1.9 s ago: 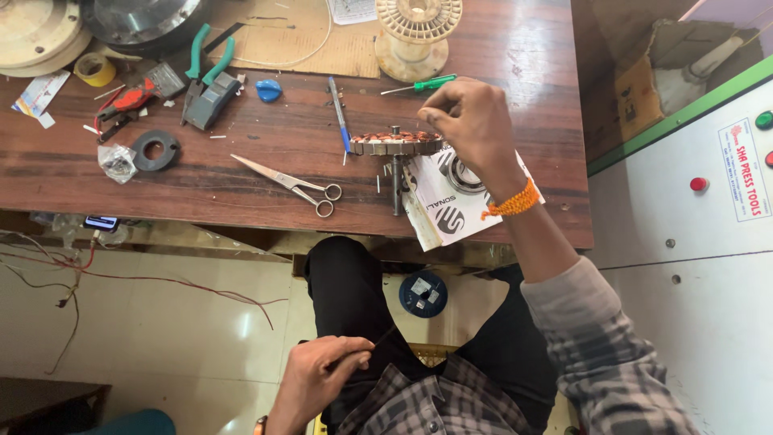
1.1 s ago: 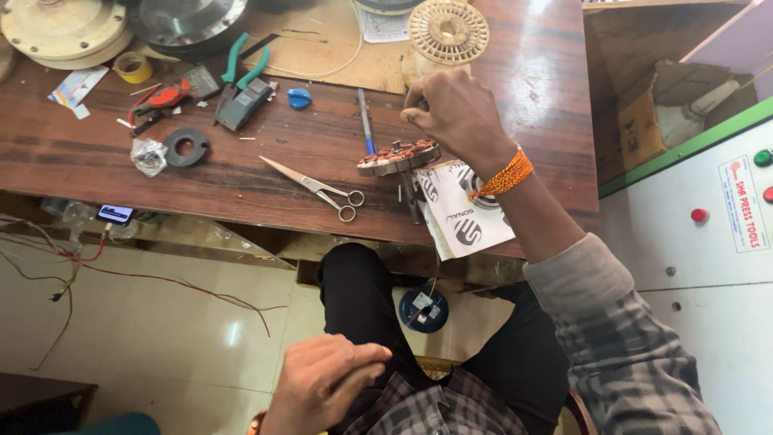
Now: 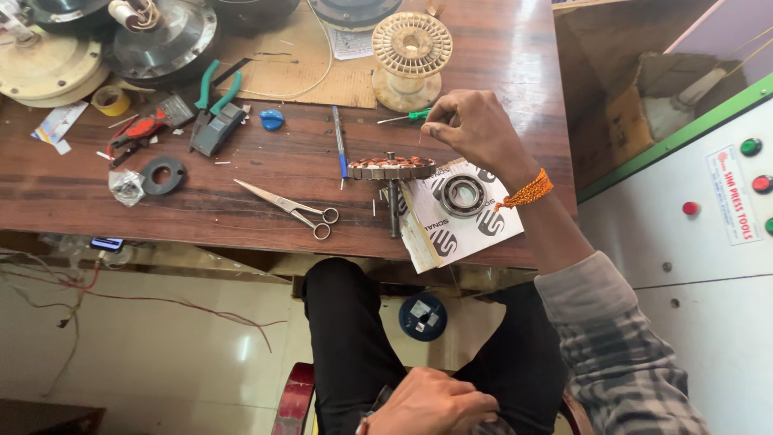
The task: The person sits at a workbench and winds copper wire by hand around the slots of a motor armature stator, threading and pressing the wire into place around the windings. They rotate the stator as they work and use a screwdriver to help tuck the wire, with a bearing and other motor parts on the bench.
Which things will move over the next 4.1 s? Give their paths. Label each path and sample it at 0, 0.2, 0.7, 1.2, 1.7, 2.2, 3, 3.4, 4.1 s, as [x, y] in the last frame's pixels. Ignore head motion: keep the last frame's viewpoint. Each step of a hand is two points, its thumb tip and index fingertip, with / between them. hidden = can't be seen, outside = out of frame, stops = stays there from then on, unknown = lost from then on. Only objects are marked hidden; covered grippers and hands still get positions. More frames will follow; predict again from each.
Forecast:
copper-wound motor stator with shaft: [391, 168] [391, 168] [391, 168] [391, 168] [388, 169] [373, 173] [391, 169] [391, 169] [382, 170]
thin copper wire: [420, 135] [424, 136] [455, 301] [444, 276] [392, 293] [357, 301] [303, 255] [317, 249] [361, 139]
left hand: [481, 421]/[488, 406] [499, 418]/[501, 407] [491, 405]/[494, 386] [449, 429]/[435, 427] [360, 419]/[338, 422] [340, 401]/[340, 388] [243, 345]/[252, 335] [266, 364]/[276, 356] [373, 188]/[354, 139]
right hand: [427, 130]/[432, 123] [425, 128]/[430, 122] [406, 128]/[410, 121] [412, 125]/[418, 117] [391, 124]/[397, 120] [375, 117]/[382, 110] [374, 103]/[382, 99] [374, 103]/[384, 99] [367, 138]/[370, 126]

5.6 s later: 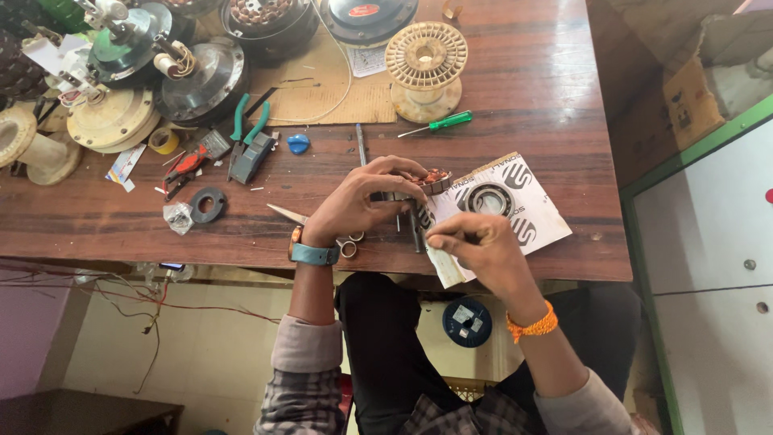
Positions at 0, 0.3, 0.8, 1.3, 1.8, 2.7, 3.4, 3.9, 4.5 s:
thin copper wire: [424, 230] [466, 215] [435, 214] [424, 214] [444, 210] [421, 217] [421, 233] [413, 254] [408, 260]
left hand: [411, 215]/[426, 198] [414, 209]/[421, 197] [424, 200]/[419, 184] [411, 210]/[389, 141] [414, 204]/[407, 167] [412, 221]/[390, 208] [422, 228]/[420, 211] [394, 225]/[403, 219] [402, 267]/[402, 244]
right hand: [431, 242]/[429, 237] [472, 225]/[465, 213] [443, 215]/[441, 213] [437, 223]/[428, 214] [454, 216]/[448, 211] [427, 219]/[431, 214] [431, 249]/[428, 232] [420, 278]/[417, 267] [414, 286]/[414, 276]

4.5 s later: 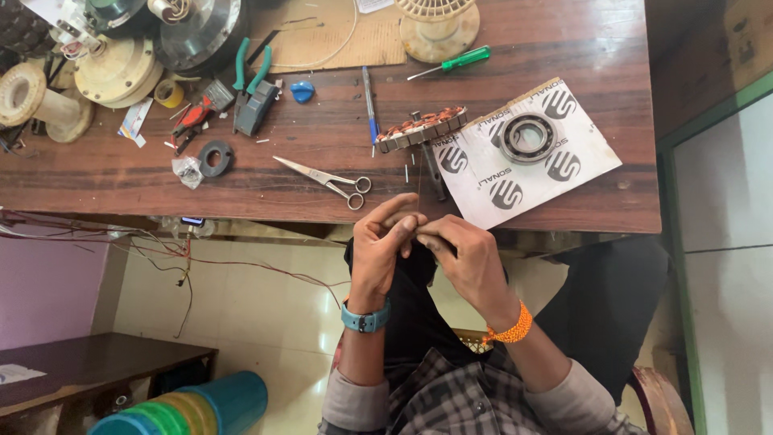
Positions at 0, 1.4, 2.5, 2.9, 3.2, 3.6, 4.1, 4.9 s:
copper-wound motor stator with shaft: [420, 129] [420, 129] [420, 129] [420, 129] [420, 129] [420, 129] [393, 150] [388, 157]
thin copper wire: [418, 211] [423, 219] [485, 193] [460, 188] [453, 216] [446, 219] [432, 232] [426, 240]
left hand: [413, 219]/[413, 196] [418, 222]/[392, 187] [459, 234]/[464, 216] [456, 239]/[464, 227] [449, 257]/[457, 244] [446, 262]/[454, 247] [452, 270]/[461, 254] [437, 281]/[446, 266]
right hand: [423, 238]/[423, 228] [423, 252]/[421, 244] [508, 168]/[514, 171] [471, 144]/[477, 145] [507, 184]/[510, 184] [474, 207]/[459, 189] [444, 238]/[437, 230] [437, 245]/[435, 234]

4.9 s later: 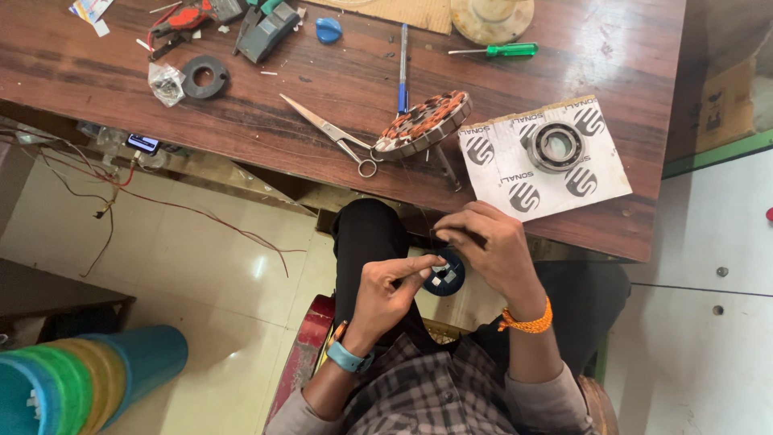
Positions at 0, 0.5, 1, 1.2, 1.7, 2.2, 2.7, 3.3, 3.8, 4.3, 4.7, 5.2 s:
copper-wound motor stator with shaft: [423, 126] [423, 126] [423, 126] [423, 126] [423, 126] [423, 126] [450, 115] [471, 111] [448, 111] [435, 112] [433, 114] [447, 111]
thin copper wire: [429, 226] [427, 235] [429, 240] [427, 232] [430, 248] [431, 238] [442, 223] [442, 228] [427, 234] [437, 245] stops
left hand: [429, 269]/[441, 256] [432, 285]/[445, 276] [413, 281]/[429, 284] [409, 281]/[426, 287] [404, 282]/[421, 285] [390, 253]/[385, 221] [426, 154]/[442, 124] [461, 134]/[465, 95] [430, 249]/[435, 219] [426, 249]/[429, 238] stops
right hand: [441, 233]/[442, 222] [437, 235]/[440, 229] [444, 232]/[438, 235] [432, 245]/[447, 227] [445, 232]/[440, 248] [436, 241]/[436, 237] [449, 237]/[450, 225] [447, 252]/[449, 243] [439, 253]/[438, 248] [445, 249]/[447, 241] [451, 243]/[451, 242] [441, 250]/[441, 248]

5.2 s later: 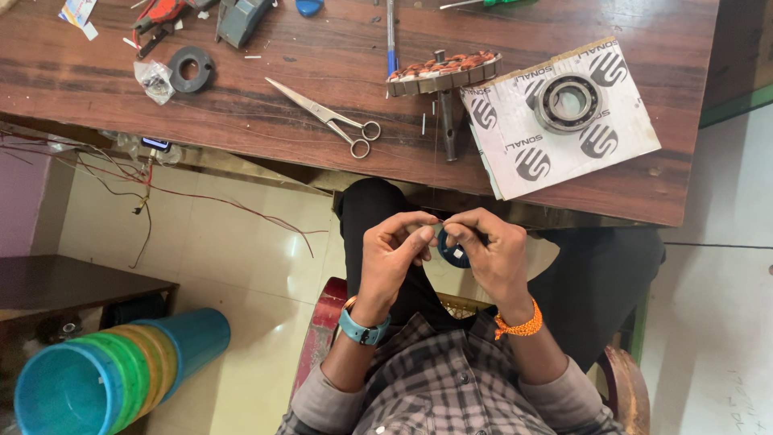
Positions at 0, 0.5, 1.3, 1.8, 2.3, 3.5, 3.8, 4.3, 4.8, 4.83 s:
copper-wound motor stator with shaft: [442, 74] [458, 72] stops
thin copper wire: [441, 221] [438, 215] [443, 220] [441, 222] [439, 222] [457, 215] [459, 215] [460, 216] [480, 213] [485, 211]
left hand: [429, 230]/[435, 219] [429, 226]/[435, 218] [440, 230]/[446, 225] [435, 228]/[439, 226] [431, 224]/[430, 226] [451, 217]/[454, 212] [453, 214]/[455, 211] [452, 216]/[455, 208] [462, 223]/[464, 212] [463, 223]/[466, 212]
right hand: [447, 226]/[448, 223] [442, 233]/[443, 235] [456, 235]/[452, 246] [448, 240]/[452, 238] [441, 238]/[452, 225] [460, 220]/[468, 208] [461, 222]/[465, 214] [468, 224]/[461, 222] [500, 212]/[499, 209] [506, 205]/[506, 203]

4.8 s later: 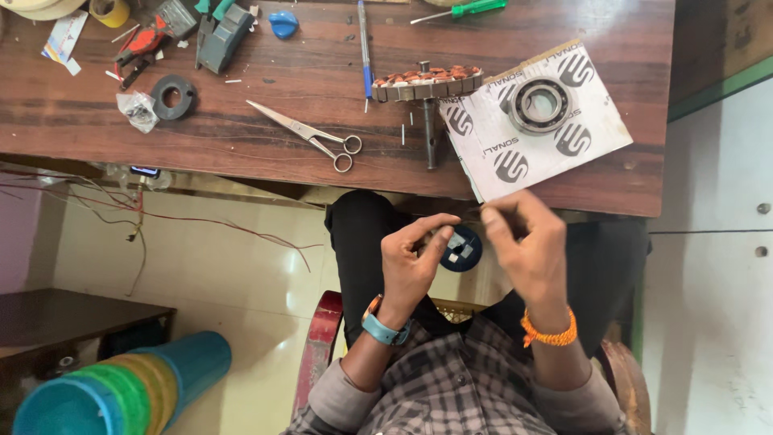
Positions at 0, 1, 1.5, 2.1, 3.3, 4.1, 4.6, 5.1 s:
copper-wound motor stator with shaft: [426, 83] [426, 83] [445, 84] [422, 82] [422, 82] [422, 82] [422, 82] [402, 85]
thin copper wire: [470, 215] [499, 160] [499, 127] [476, 174] [520, 178] [522, 179] [411, 220] hidden
green-handled screwdriver: [461, 11] [461, 11] [461, 11] [461, 11] [461, 11] [461, 11] [459, 2] [544, 27]
left hand: [450, 229]/[452, 217] [471, 262]/[480, 245] [466, 101]/[444, 59] [442, 207]/[448, 197] [512, 232]/[521, 224] [461, 275]/[453, 252] [402, 250]/[402, 228] [400, 123]/[388, 67]
right hand: [489, 209]/[489, 207] [523, 60]/[532, 65] [507, 126]/[518, 123] [499, 152]/[500, 146] [523, 91]/[534, 84] [596, 105]/[593, 102] [485, 21]/outside [570, 44]/[559, 22]

